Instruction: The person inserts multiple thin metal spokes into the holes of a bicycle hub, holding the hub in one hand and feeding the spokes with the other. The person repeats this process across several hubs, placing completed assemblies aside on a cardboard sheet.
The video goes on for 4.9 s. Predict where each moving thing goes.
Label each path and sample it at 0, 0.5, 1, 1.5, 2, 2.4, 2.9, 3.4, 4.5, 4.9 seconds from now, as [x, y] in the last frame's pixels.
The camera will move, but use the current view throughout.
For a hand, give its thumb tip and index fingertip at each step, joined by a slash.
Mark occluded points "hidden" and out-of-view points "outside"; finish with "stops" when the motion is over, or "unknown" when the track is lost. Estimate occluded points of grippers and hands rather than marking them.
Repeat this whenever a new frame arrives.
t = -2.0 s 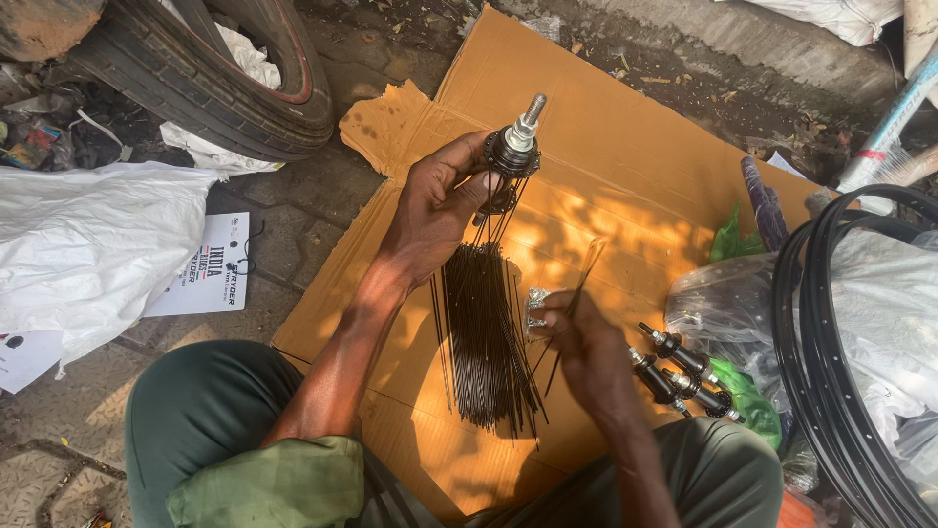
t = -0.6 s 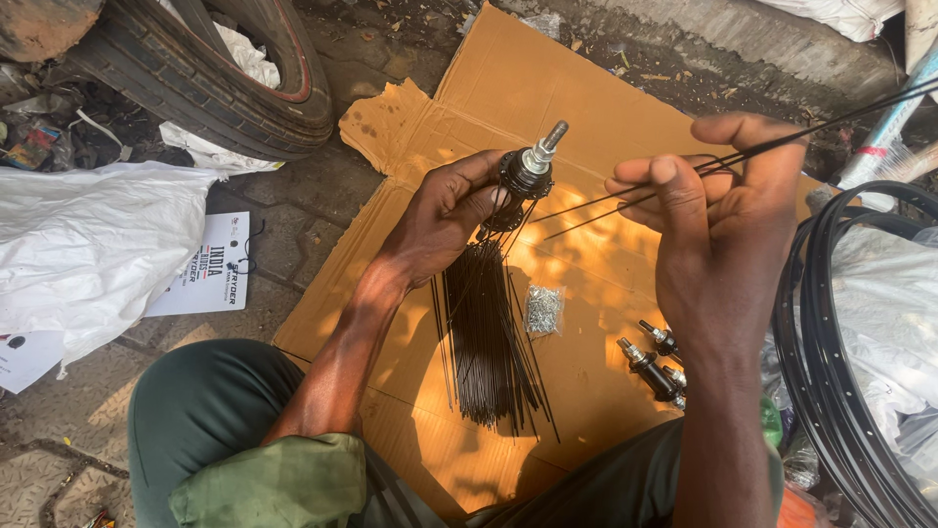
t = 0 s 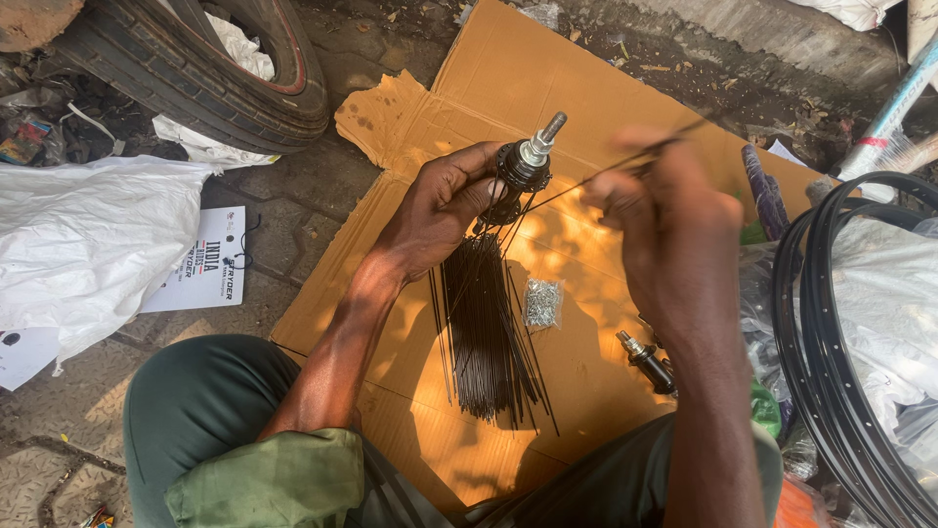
black bicycle hub with silver axle: [520, 169] [526, 172] [525, 166] [544, 150] [531, 154] [496, 153] [466, 138] [467, 148] [516, 184] [516, 192]
few thin black spokes: [623, 164] [713, 143] [528, 201] hidden hidden hidden hidden hidden hidden hidden
bunch of black spokes: hidden hidden hidden hidden hidden hidden hidden [539, 330] [641, 289] [778, 183]
left hand: [498, 188]/[526, 156] [506, 193]/[534, 159] [511, 183]/[535, 150] [515, 174]/[537, 118] [506, 168]/[528, 121] [501, 200]/[495, 162] [467, 161]/[481, 118] [466, 178]/[483, 128] [511, 211]/[528, 172] [514, 218]/[530, 183]
right hand: [609, 174]/[621, 141] [651, 135]/[673, 118] [541, 218]/[578, 160] [469, 275]/[466, 242] [483, 324]/[467, 298] [565, 278]/[584, 244] [499, 301]/[527, 303] [532, 294]/[534, 296] [617, 284]/[623, 271] [763, 139]/[790, 136]

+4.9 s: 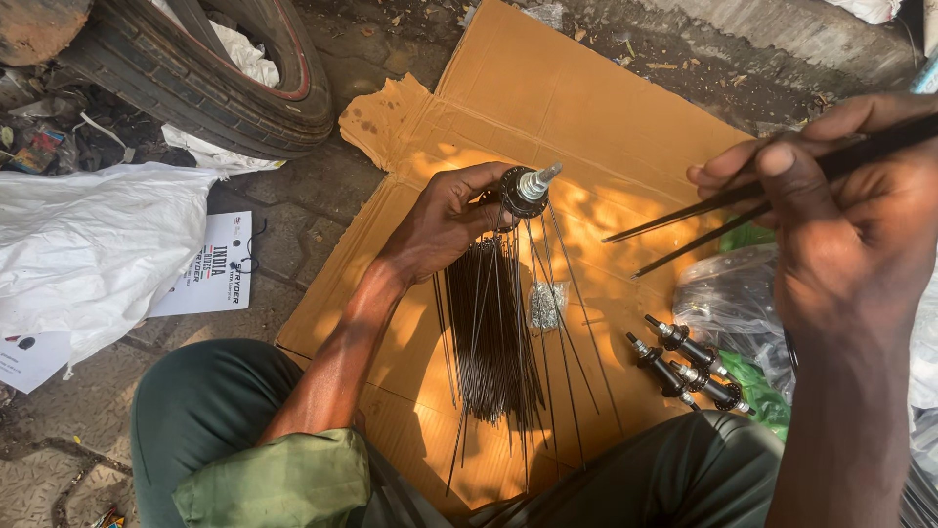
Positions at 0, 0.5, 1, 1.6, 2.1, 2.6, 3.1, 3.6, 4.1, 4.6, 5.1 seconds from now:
bunch of black spokes: [784, 179] [775, 169] [774, 159] [769, 148] [705, 175] [650, 286] [759, 176] [724, 161] [686, 220] [780, 152] [754, 135]
left hand: [519, 218]/[534, 183] [520, 222]/[534, 194] [521, 229]/[539, 195] [523, 230]/[543, 201] [517, 230]/[537, 197] [513, 215]/[525, 183] [521, 221]/[537, 186] [525, 220]/[542, 187] [525, 219]/[528, 201] [518, 213]/[527, 185] [520, 215]/[533, 184]
right hand: [768, 135]/[795, 131] [782, 122]/[789, 127] [766, 107]/[791, 104] [759, 106]/[783, 98] [662, 175]/[669, 152] [632, 282]/[638, 264] [707, 173]/[733, 136] [660, 166]/[689, 143] [660, 217]/[659, 205] [758, 135]/[769, 100] [732, 126]/[762, 110]

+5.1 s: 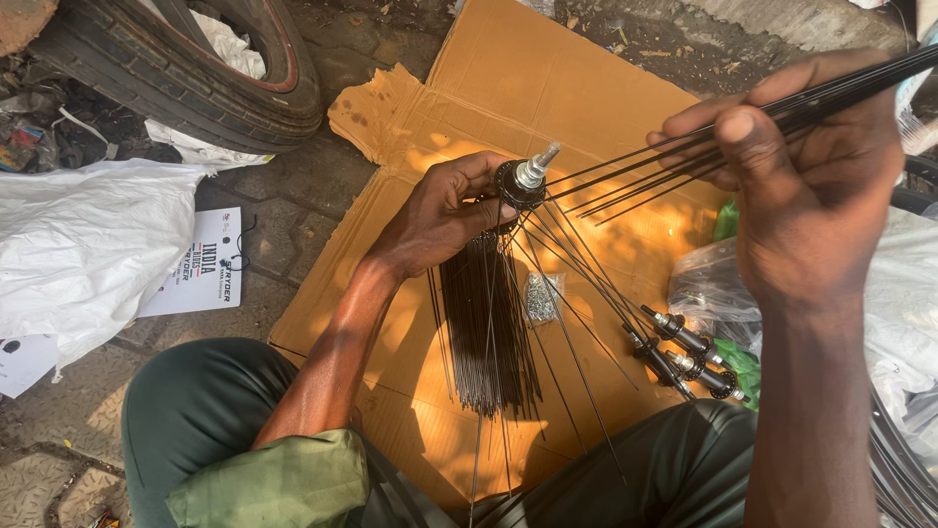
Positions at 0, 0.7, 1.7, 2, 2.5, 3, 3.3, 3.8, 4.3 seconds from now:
black bicycle hub with silver axle: [517, 185] [527, 197] [523, 181] [527, 182] [535, 196] [513, 158] stops
bunch of black spokes: [755, 128] [744, 118] [742, 139] [742, 146] [716, 152] [761, 137] [717, 154] [700, 157] [807, 136]
left hand: [515, 210]/[528, 178] [516, 222]/[532, 198] [519, 214]/[517, 181] [519, 215]/[520, 180] [520, 225]/[532, 189] [511, 192]/[511, 152] [512, 197]/[513, 159] [518, 199]/[517, 160] [511, 196]/[511, 154]
right hand: [733, 118]/[763, 101] [686, 129]/[712, 109] [701, 123]/[756, 102] [707, 136]/[752, 120] [680, 139]/[714, 121] [688, 151]/[716, 123] [629, 165]/[665, 158] [604, 167]/[633, 160] [751, 127]/[767, 108]

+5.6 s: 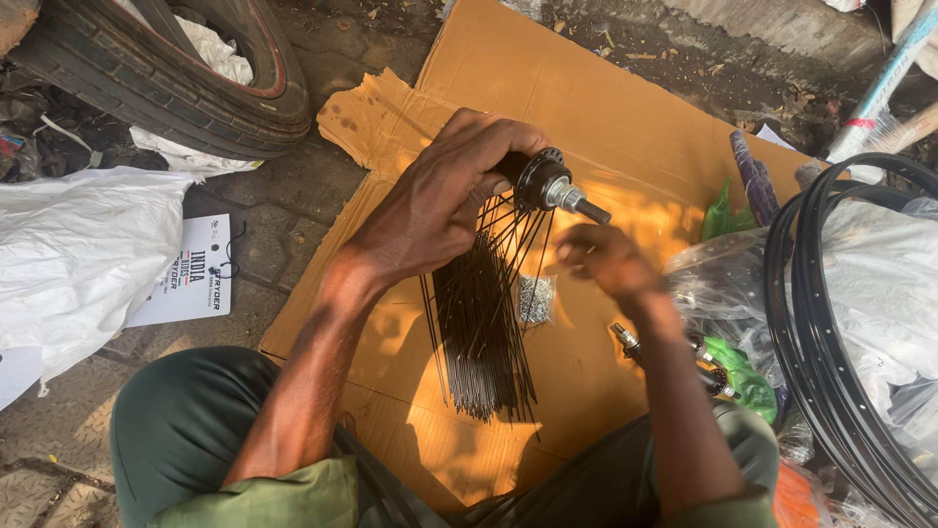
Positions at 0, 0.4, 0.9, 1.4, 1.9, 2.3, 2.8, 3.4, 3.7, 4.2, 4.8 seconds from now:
black bicycle hub with silver axle: [536, 179] [502, 155] [486, 143] [512, 159] [511, 159] [578, 224] [577, 211] [484, 291] [487, 265] [471, 234] [469, 227]
single black spoke: hidden hidden [695, 225] [708, 165] hidden hidden hidden hidden hidden hidden hidden
bunch of black spokes: hidden hidden hidden hidden hidden hidden hidden hidden hidden [564, 284] [668, 211]
left hand: [475, 198]/[534, 152] [474, 174]/[511, 132] [461, 165]/[490, 119] [487, 183]/[519, 141] [489, 182]/[520, 144] [544, 235]/[593, 189] [540, 229]/[560, 138] [536, 227]/[534, 218] [512, 184]/[486, 161] [424, 124]/[447, 151] [410, 121]/[431, 154]
right hand: [572, 250]/[559, 242] [519, 300]/[519, 301] [696, 217]/[694, 214] [664, 168]/[689, 163] [606, 188]/[608, 164] [567, 162]/[504, 185] [502, 267]/[506, 252] [520, 224]/[548, 192] [488, 291]/[490, 281] [572, 242]/[573, 241] [611, 222]/[624, 196]

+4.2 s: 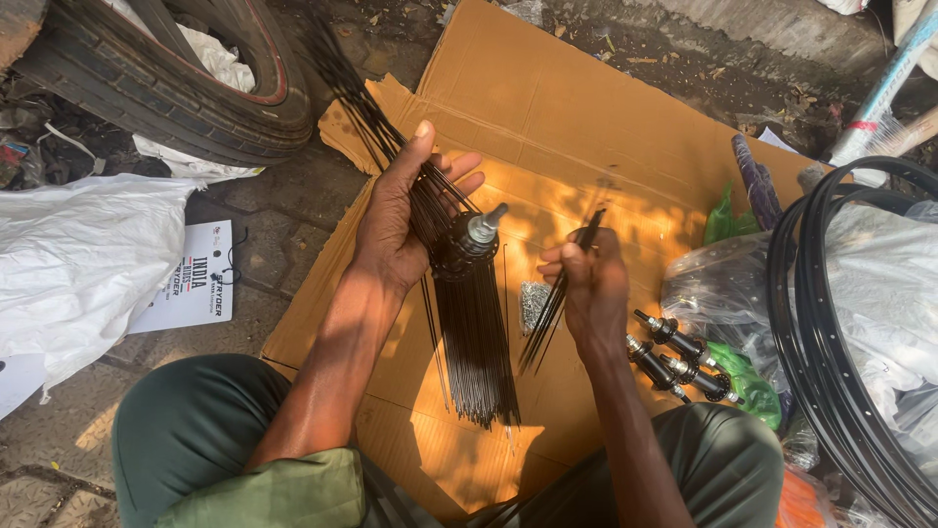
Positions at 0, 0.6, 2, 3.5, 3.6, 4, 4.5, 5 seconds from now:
black bicycle hub with silver axle: [469, 241] [467, 234] [477, 230] [486, 212] [486, 212] [482, 210] [487, 213] [486, 218]
bunch of black spokes: [563, 289] [663, 216] [689, 194] [675, 204] [675, 206] [676, 220] [648, 208] [701, 199]
left hand: [421, 133]/[445, 159] [407, 130]/[428, 162] [417, 128]/[433, 158] [400, 128]/[421, 150] [400, 129]/[421, 150] [399, 130]/[420, 150] [405, 133]/[420, 152] [408, 130]/[426, 149]
right hand: [569, 247]/[571, 247] [607, 228]/[619, 202] [615, 193]/[646, 166] [608, 203]/[638, 181] [611, 202]/[641, 182] [621, 211]/[647, 197] [579, 207]/[602, 192] [668, 186]/[707, 145]

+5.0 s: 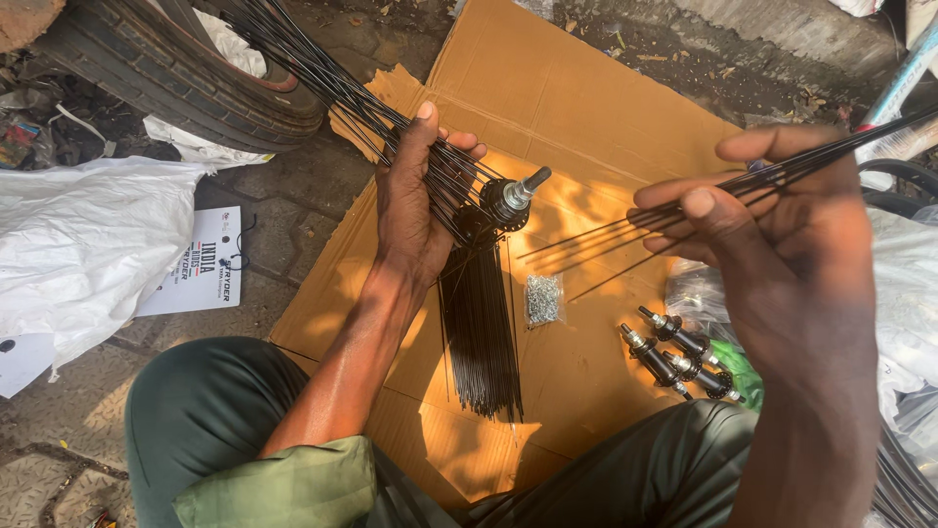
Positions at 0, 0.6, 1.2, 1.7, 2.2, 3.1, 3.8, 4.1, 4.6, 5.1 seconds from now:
black bicycle hub with silver axle: [498, 207] [500, 212] [503, 214] [491, 233] [490, 242] [494, 228] [483, 182] [467, 198] [465, 189] [489, 245]
bunch of black spokes: [725, 192] [734, 188] [731, 185] [692, 176] [741, 167] hidden hidden hidden hidden hidden
left hand: [423, 113]/[439, 134] [425, 116]/[444, 139] [437, 120]/[452, 141] [444, 115]/[456, 143] [467, 126]/[475, 157] [458, 111]/[463, 137] [412, 70]/[420, 76] [299, 50]/[353, 37] [393, 107]/[391, 107] [477, 163]/[473, 136]
right hand: [692, 178]/[733, 137] [707, 173]/[757, 150] [697, 172]/[734, 159] [656, 172]/[670, 148] [711, 184]/[725, 152] [583, 259]/[571, 231] [459, 303]/[448, 295] [566, 275]/[567, 248] [575, 259]/[529, 280] [484, 281]/[492, 274]

